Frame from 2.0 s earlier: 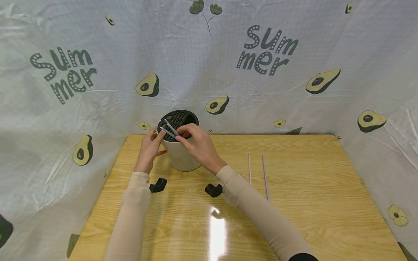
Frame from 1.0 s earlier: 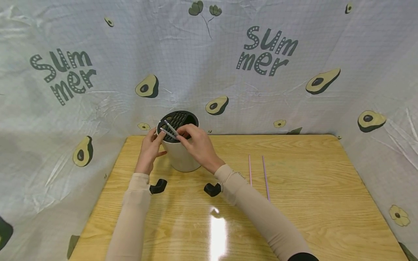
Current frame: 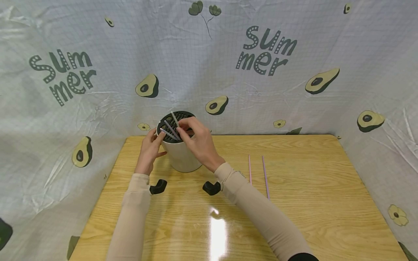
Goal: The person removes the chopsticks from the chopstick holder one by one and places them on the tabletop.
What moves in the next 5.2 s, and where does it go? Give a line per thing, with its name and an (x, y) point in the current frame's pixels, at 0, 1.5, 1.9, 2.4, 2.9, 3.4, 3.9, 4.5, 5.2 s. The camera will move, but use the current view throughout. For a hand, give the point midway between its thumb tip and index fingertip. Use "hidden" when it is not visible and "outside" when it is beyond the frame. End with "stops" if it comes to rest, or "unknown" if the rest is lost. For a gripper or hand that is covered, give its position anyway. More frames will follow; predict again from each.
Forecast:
pale green chopstick: (178, 124) (190, 111) (205, 112) (213, 129) (214, 145) (213, 163) (214, 172) (219, 178) (223, 182)
left hand: (159, 129) (159, 128) (160, 127) (160, 128) (160, 127) (158, 128) (159, 128) (164, 135) (166, 136)
right hand: (175, 128) (186, 106) (201, 108) (212, 120) (212, 138) (211, 152) (214, 159) (217, 162) (220, 165)

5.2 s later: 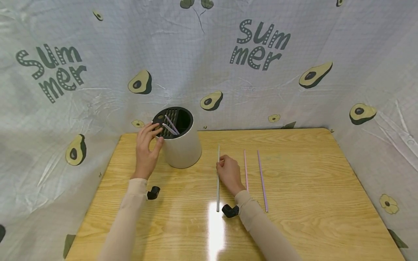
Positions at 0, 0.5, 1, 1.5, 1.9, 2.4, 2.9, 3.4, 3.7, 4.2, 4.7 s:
right hand: (215, 161) (216, 163) (216, 164) (216, 165) (216, 165) (216, 159) (213, 148) (206, 140) (194, 135) (182, 129) (173, 128)

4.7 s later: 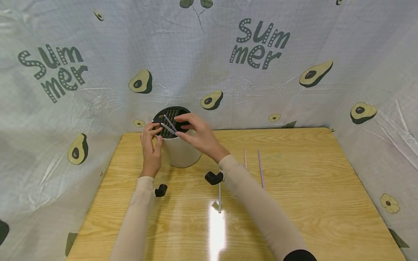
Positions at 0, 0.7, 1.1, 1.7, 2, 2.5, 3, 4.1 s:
purple chopstick: (171, 124) (171, 124) (171, 124) (172, 123) (173, 122) (173, 120) (172, 117) (184, 116)
right hand: (173, 127) (168, 130) (169, 129) (170, 126) (169, 124) (168, 120) (167, 115) (178, 109)

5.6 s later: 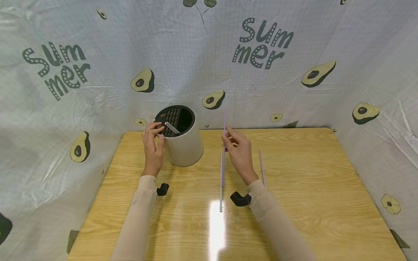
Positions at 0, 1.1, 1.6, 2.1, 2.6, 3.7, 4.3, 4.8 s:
purple chopstick: (224, 150) (231, 183) (234, 182) (235, 181) (234, 181) (233, 188) stops
right hand: (221, 131) (228, 161) (229, 164) (230, 163) (229, 162) (229, 162) (221, 149) (205, 137)

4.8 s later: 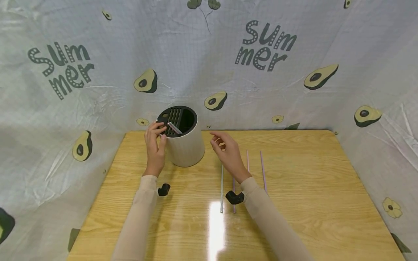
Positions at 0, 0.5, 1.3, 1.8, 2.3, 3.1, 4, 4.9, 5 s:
light blue chopstick: (176, 128) (176, 128) (176, 128) (176, 128) (176, 127) (183, 118) (195, 109) (210, 109) (213, 113)
right hand: (207, 138) (192, 131) (177, 129) (175, 132) (175, 131) (179, 119) (193, 106) (208, 103) (211, 104)

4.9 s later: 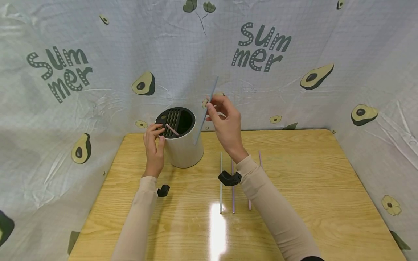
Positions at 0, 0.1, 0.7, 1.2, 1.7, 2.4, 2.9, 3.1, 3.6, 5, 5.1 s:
light blue chopstick: (207, 110) (210, 114) (225, 127) (233, 139) (236, 154) (240, 169) (239, 178) (239, 180) (239, 182) (240, 191) (240, 191)
right hand: (205, 104) (207, 106) (222, 116) (230, 128) (233, 141) (236, 155) (235, 161) (235, 163) (234, 165) (232, 160) (232, 159)

